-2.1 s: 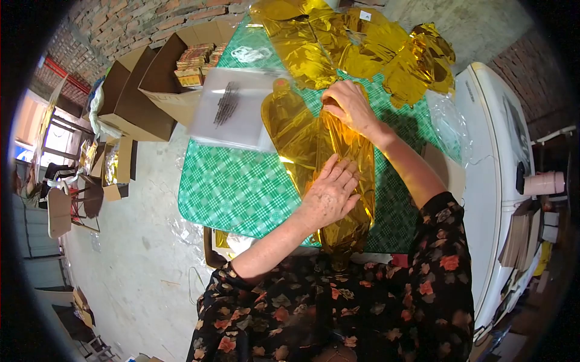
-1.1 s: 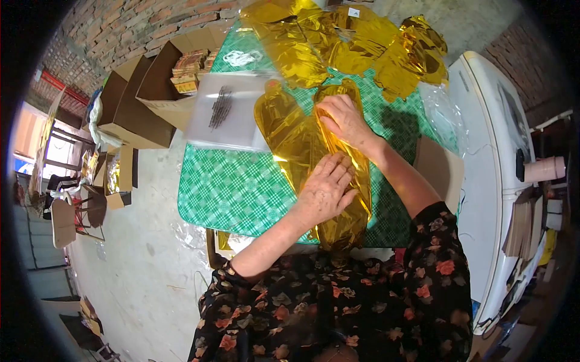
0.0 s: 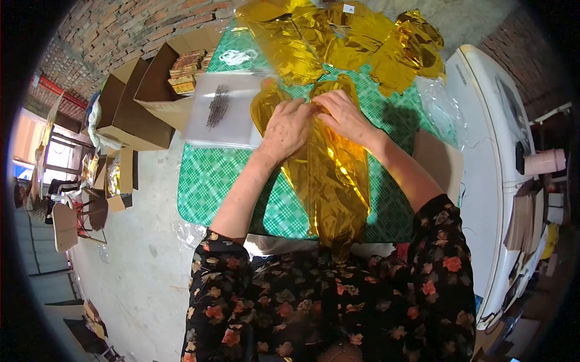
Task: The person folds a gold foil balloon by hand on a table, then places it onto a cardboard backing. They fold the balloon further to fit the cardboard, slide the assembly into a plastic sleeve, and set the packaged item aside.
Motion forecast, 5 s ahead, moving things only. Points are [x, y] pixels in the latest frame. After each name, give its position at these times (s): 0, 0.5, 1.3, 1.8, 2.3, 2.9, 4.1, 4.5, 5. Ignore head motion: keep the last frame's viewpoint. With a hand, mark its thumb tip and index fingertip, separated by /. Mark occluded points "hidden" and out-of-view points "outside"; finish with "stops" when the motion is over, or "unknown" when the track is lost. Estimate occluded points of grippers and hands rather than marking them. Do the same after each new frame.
gold foil balloon: [323, 158] [322, 160] [325, 159] [323, 160] [317, 162] [327, 165] [341, 168] stops
left hand: [303, 122]/[313, 106] [302, 125]/[312, 106] [310, 124]/[314, 108] [310, 124]/[313, 105] [273, 160]/[262, 144] [296, 151]/[295, 165] [341, 146]/[333, 115] [336, 140]/[336, 120] [317, 125]/[316, 100]
right hand: [322, 115]/[317, 102] [333, 143]/[325, 132] [339, 148]/[338, 124] [327, 153]/[324, 125] [327, 152]/[325, 126] unknown

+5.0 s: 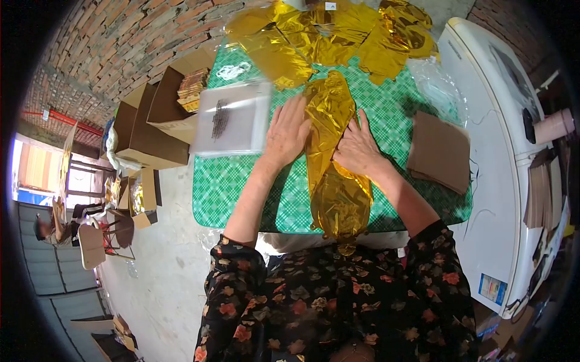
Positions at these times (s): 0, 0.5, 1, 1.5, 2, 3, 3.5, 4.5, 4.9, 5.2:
left hand: [309, 122]/[305, 99] [319, 128]/[314, 104] [328, 127]/[323, 101] [336, 129]/[326, 102] [338, 132]/[331, 103] [343, 136]/[334, 108] [339, 144]/[330, 115] [332, 140]/[331, 114] [332, 140]/[334, 116] [331, 140]/[335, 116]
right hand: [329, 144]/[325, 120] [334, 149]/[333, 124] [326, 145]/[325, 117] [327, 144]/[330, 117] [343, 129]/[343, 105] [319, 104]/[312, 93] [322, 103]/[315, 92] [321, 102]/[314, 91] [342, 159]/[343, 127] [354, 236]/[353, 197]

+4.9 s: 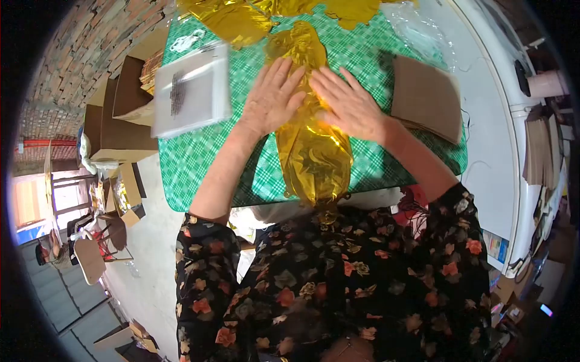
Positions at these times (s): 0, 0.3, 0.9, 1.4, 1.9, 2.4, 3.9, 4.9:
gold foil balloon: [310, 122] [309, 119] [310, 118] [312, 115] [308, 125] [308, 125] [308, 129] [295, 47]
cardboard backing card: [426, 98] [426, 98] [426, 95] [428, 101] [349, 79] [299, 59] stops
left hand: [302, 93]/[301, 66] [301, 94]/[302, 67] [300, 94]/[301, 67] [300, 90]/[290, 56] [315, 63]/[337, 79] [270, 65]/[277, 79] [299, 78]/[301, 56] [256, 50]/[278, 47]
right hand: [316, 112]/[313, 77] [339, 199]/[333, 154] [422, 132]/[423, 111] [426, 140]/[423, 121] [373, 107]/[370, 89] [310, 96]/[296, 78] [337, 193]/[324, 187] [310, 10]/[320, 20]

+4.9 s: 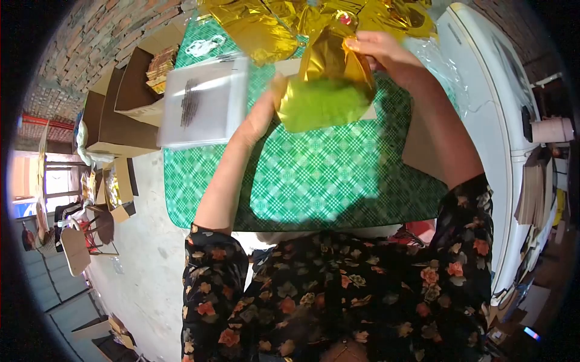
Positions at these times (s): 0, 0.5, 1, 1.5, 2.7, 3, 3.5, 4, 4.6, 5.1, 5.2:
gold foil balloon: [326, 80] [316, 79] [315, 80] [318, 82] [333, 89] stops
left hand: [285, 74]/[304, 73] [251, 59]/[291, 61] [276, 58]/[287, 54] [293, 111]/[289, 104] [300, 112]/[294, 110] [299, 113]/[294, 107] [304, 108]/[295, 104] [302, 104]/[293, 102] [301, 103]/[294, 98] [302, 103]/[295, 92] [303, 102]/[293, 84]
right hand: [347, 42]/[354, 54] [365, 63]/[347, 75] [351, 90]/[348, 99] [352, 96]/[351, 103] [373, 126]/[373, 112] [365, 135]/[372, 115] [356, 134]/[367, 128] [356, 130]/[364, 131] [355, 128]/[364, 129] [351, 129]/[361, 126] [351, 129]/[361, 123]

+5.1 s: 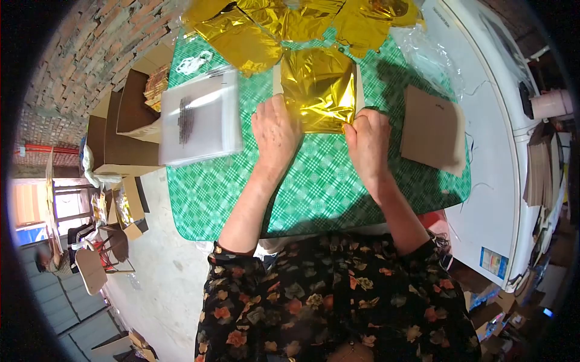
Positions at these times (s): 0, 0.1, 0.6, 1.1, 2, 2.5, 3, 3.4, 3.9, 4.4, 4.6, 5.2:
gold foil balloon: [318, 91] [320, 89] [319, 89] [317, 89] [315, 85] [313, 83] [312, 87] [313, 87] [314, 135] [320, 172] stops
cardboard backing card: [318, 96] [319, 96] [318, 98] [318, 97] [314, 96] [313, 96] [313, 95] [313, 94] [314, 146] [318, 186] stops
left hand: [292, 108]/[283, 98] [293, 108]/[280, 92] [346, 146]/[333, 108] [345, 145]/[333, 110] [347, 146]/[334, 109] [346, 146]/[328, 112] [346, 145]/[336, 110] [347, 145]/[332, 108] [345, 197]/[334, 161] [340, 212]/[323, 179] [339, 211]/[320, 179] [336, 208]/[323, 175]
right hand: [345, 128]/[354, 124] [345, 128]/[353, 122] [346, 129]/[354, 124] [339, 88]/[347, 91] [340, 58]/[338, 43] [311, 124]/[289, 100] [300, 85]/[283, 66] [320, 65]/[320, 42] [333, 124]/[332, 104] [333, 171]/[327, 146] [307, 203]/[284, 180] [322, 166]/[309, 135]

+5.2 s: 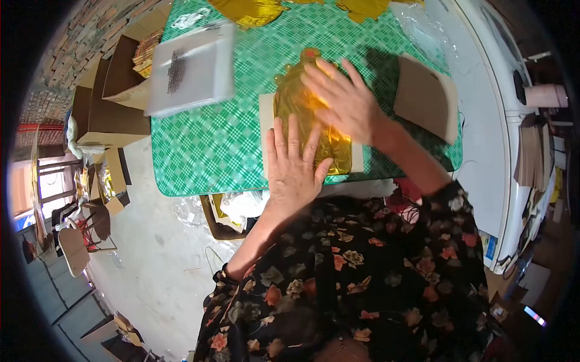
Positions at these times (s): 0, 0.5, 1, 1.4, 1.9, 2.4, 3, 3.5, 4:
gold foil balloon: [311, 118] [312, 116] [313, 119] [312, 121] [316, 150] [332, 227] [316, 108] stops
cardboard backing card: [311, 134] [311, 133] [311, 134] [310, 136] [314, 168] [323, 222] [315, 91] stops
left hand: [328, 159]/[316, 123] [320, 156]/[313, 122] [311, 122]/[310, 89] [307, 119]/[308, 89] [311, 163]/[308, 122] [279, 253]/[273, 233] [279, 67]/[272, 63] [315, 73]/[312, 42] [311, 73]/[311, 49]
right hand: [316, 114]/[305, 80] [342, 153]/[343, 117] [331, 173]/[328, 138] [333, 183]/[327, 145] [349, 193]/[337, 181] [388, 215]/[371, 196] [340, 60]/[335, 67] [343, 57]/[339, 62] [357, 67]/[357, 52]

